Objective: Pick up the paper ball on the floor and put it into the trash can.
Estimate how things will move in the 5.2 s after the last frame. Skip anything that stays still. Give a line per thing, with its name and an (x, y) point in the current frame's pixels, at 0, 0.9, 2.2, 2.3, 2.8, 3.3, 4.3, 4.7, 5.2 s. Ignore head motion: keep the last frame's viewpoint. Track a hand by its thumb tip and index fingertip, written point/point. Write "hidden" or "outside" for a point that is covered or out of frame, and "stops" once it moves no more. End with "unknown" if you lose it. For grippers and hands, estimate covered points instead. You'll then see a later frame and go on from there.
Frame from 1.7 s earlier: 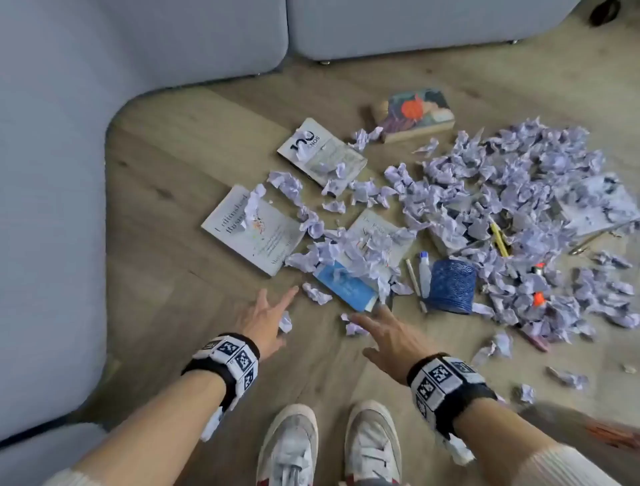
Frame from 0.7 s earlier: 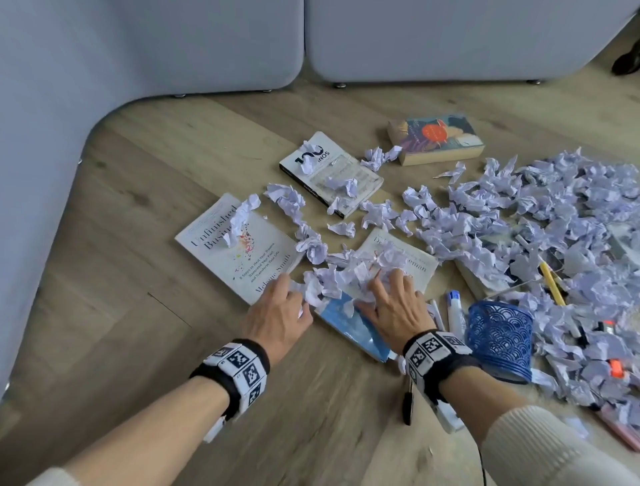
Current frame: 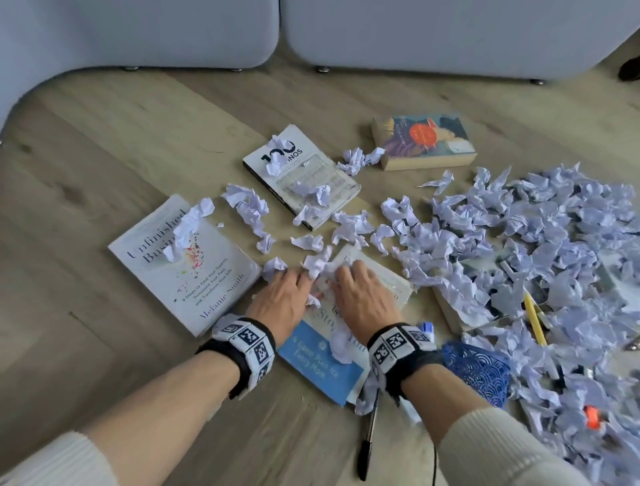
beige trash can: outside outside outside hidden hidden (399, 90) outside outside outside
bunch of crumpled paper: (305, 281) (313, 247) (638, 429) (625, 407) outside (21, 277) stops
left hand: (307, 299)/(307, 277) (310, 252)/(317, 244) outside outside unknown
right hand: (333, 286)/(343, 280) (343, 231)/(350, 222) outside outside outside (476, 180)/(440, 167) (236, 409)/(228, 358) (254, 306)/(254, 299) (269, 265)/(266, 245)

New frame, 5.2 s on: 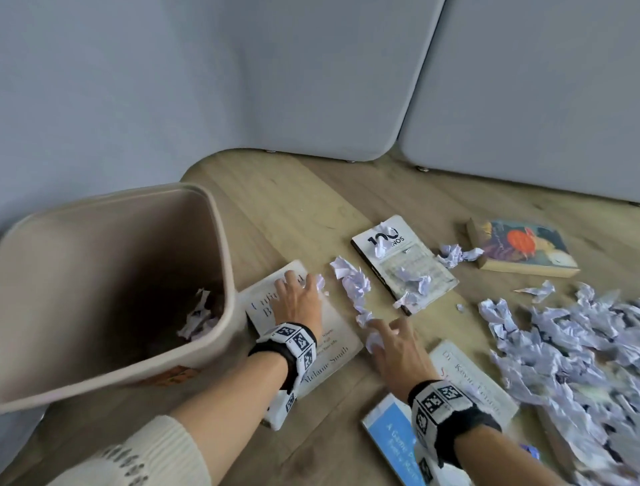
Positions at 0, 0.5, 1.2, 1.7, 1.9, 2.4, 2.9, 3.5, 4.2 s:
bunch of crumpled paper: (312, 285) (327, 276) (364, 275) (376, 291) (380, 259) (85, 229) hidden hidden hidden
bunch of crumpled paper: (412, 287) (412, 287) (412, 287) (401, 293) (411, 245) (154, 264) hidden hidden hidden
left hand: (315, 295)/(312, 283) (329, 283)/(320, 274) (387, 312)/(351, 271) (371, 309)/(368, 292) (385, 265)/(373, 264) (100, 245)/(78, 253) (286, 229)/(284, 234) (333, 287)/(332, 281) (371, 329)/(379, 325)
right hand: (371, 344)/(370, 323) (416, 327)/(416, 332) (421, 283)/(426, 270) (400, 293)/(402, 290) (407, 249)/(406, 247) (58, 227)/(100, 218) (324, 232)/(319, 237) (401, 354)/(397, 359) (424, 402)/(440, 413)

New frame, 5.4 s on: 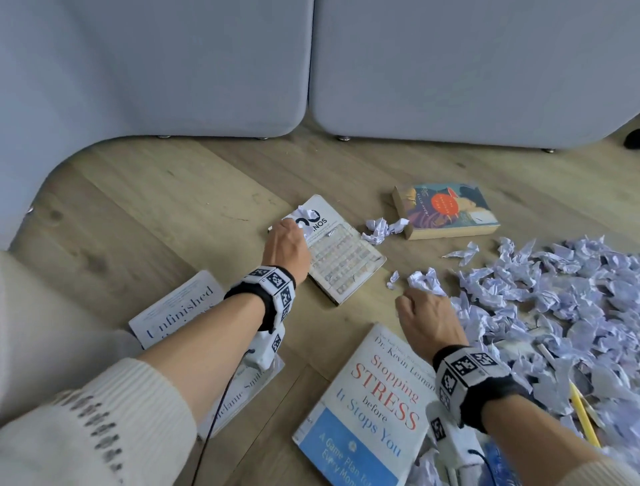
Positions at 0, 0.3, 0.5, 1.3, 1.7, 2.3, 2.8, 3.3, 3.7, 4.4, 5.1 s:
bunch of crumpled paper: (299, 215) (307, 211) hidden hidden hidden (432, 322) (405, 288) hidden outside hidden hidden
bunch of crumpled paper: (425, 283) (394, 224) (377, 229) (428, 276) (474, 285) (467, 317) (444, 296) outside outside hidden hidden
white 100 Filipinos book: (333, 250) (337, 245) (332, 248) (328, 261) stops
left hand: (294, 238)/(294, 231) (342, 226)/(305, 225) (348, 232)/(322, 228) (325, 245)/(327, 244) (385, 275)/(382, 269) (449, 337)/(441, 328) (404, 283)/(392, 293) unknown
right hand: (406, 296)/(411, 318) (390, 223)/(399, 236) (374, 229)/(382, 227) (393, 284)/(394, 276) (481, 294)/(476, 293) (458, 336)/(462, 292) (440, 295)/(449, 301) outside outside (425, 453)/(419, 424) outside

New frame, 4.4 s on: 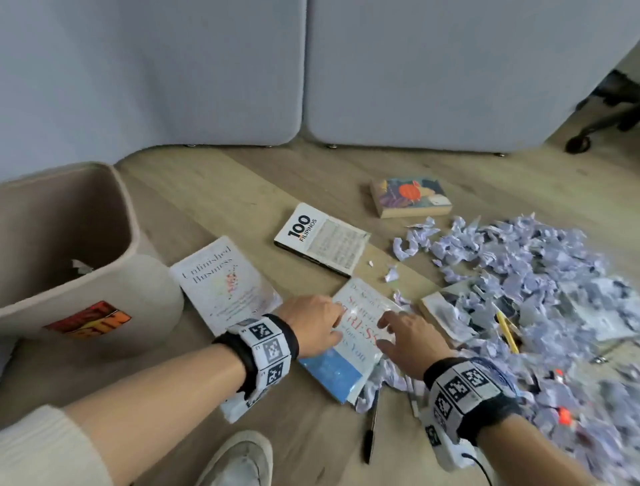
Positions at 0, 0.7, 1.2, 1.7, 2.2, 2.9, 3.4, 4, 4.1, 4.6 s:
bunch of crumpled paper: (375, 386) (382, 406) (408, 413) hidden hidden (518, 379) (522, 372) (511, 256) (484, 212) outside
bunch of crumpled paper: (402, 379) (432, 387) (614, 464) (594, 452) (579, 442) (605, 404) (583, 406) (594, 260) (546, 213) (113, 135)
yellow marker: (507, 333) (507, 333) (507, 333) (507, 333) (507, 333) (509, 330) (505, 347) stops
left hand: (340, 330)/(333, 324) (382, 383)/(387, 379) (405, 427)/(413, 403) (441, 331)/(453, 341) (588, 454)/(563, 432) (502, 402)/(513, 370) (503, 372)/(519, 366) (528, 260)/(505, 265) (490, 213)/(467, 225) (3, 124)/(15, 149)
right hand: (381, 339)/(379, 326) (428, 389)/(434, 395) (596, 465)/(589, 467) outside (524, 439)/(548, 438) (578, 388)/(613, 393) (580, 406)/(584, 411) (576, 244)/(571, 263) (529, 202)/(525, 220) (73, 98)/(94, 119)

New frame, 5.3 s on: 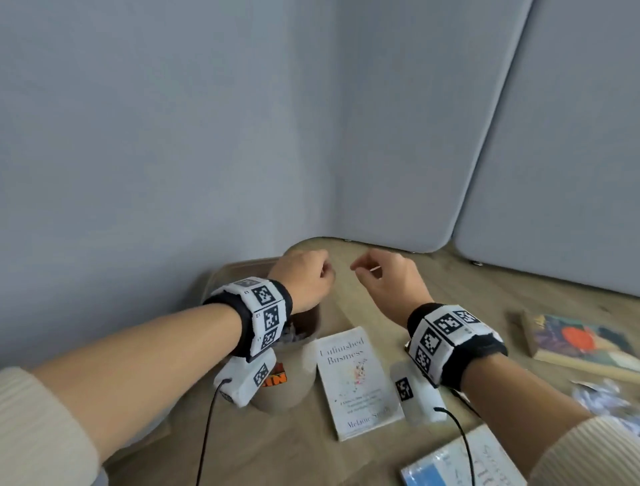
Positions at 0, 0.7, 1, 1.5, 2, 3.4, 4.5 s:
bunch of crumpled paper: (551, 442) (551, 442) (551, 442) (615, 471) outside outside (580, 370)
bunch of crumpled paper: outside outside outside outside outside outside (604, 427)
left hand: (332, 269)/(328, 277) (548, 383)/(539, 378) (556, 435)/(565, 403) (544, 445)/(555, 450) outside outside (582, 374)/(563, 365)
right hand: (359, 269)/(352, 271) outside outside/(575, 460) outside outside outside (617, 449)/(635, 456)

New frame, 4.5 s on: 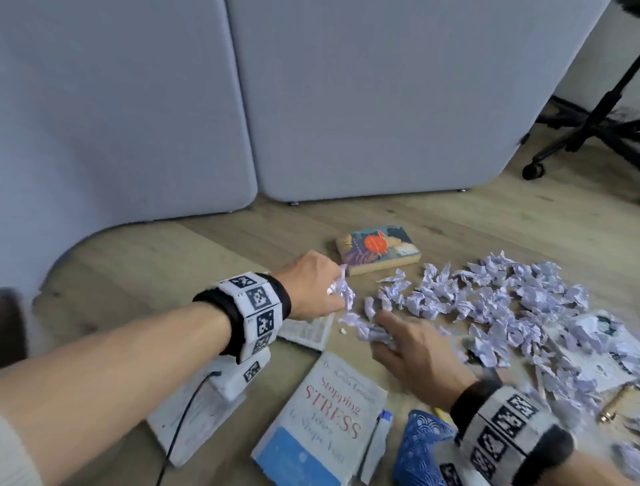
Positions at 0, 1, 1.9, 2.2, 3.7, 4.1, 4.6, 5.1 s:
blue mesh pen holder: (422, 449) (422, 449) (422, 449) (422, 456) (352, 320) (352, 320) hidden hidden
bunch of crumpled paper: (342, 288) outside hidden hidden hidden hidden hidden hidden
bunch of crumpled paper: (368, 326) outside hidden hidden hidden hidden hidden hidden
left hand: (342, 292)/(324, 292) outside (343, 350)/(337, 343) outside/(425, 410) outside outside outside outside
right hand: (375, 343)/(384, 343) outside (436, 399)/(439, 392) outside/(465, 477) outside outside outside outside

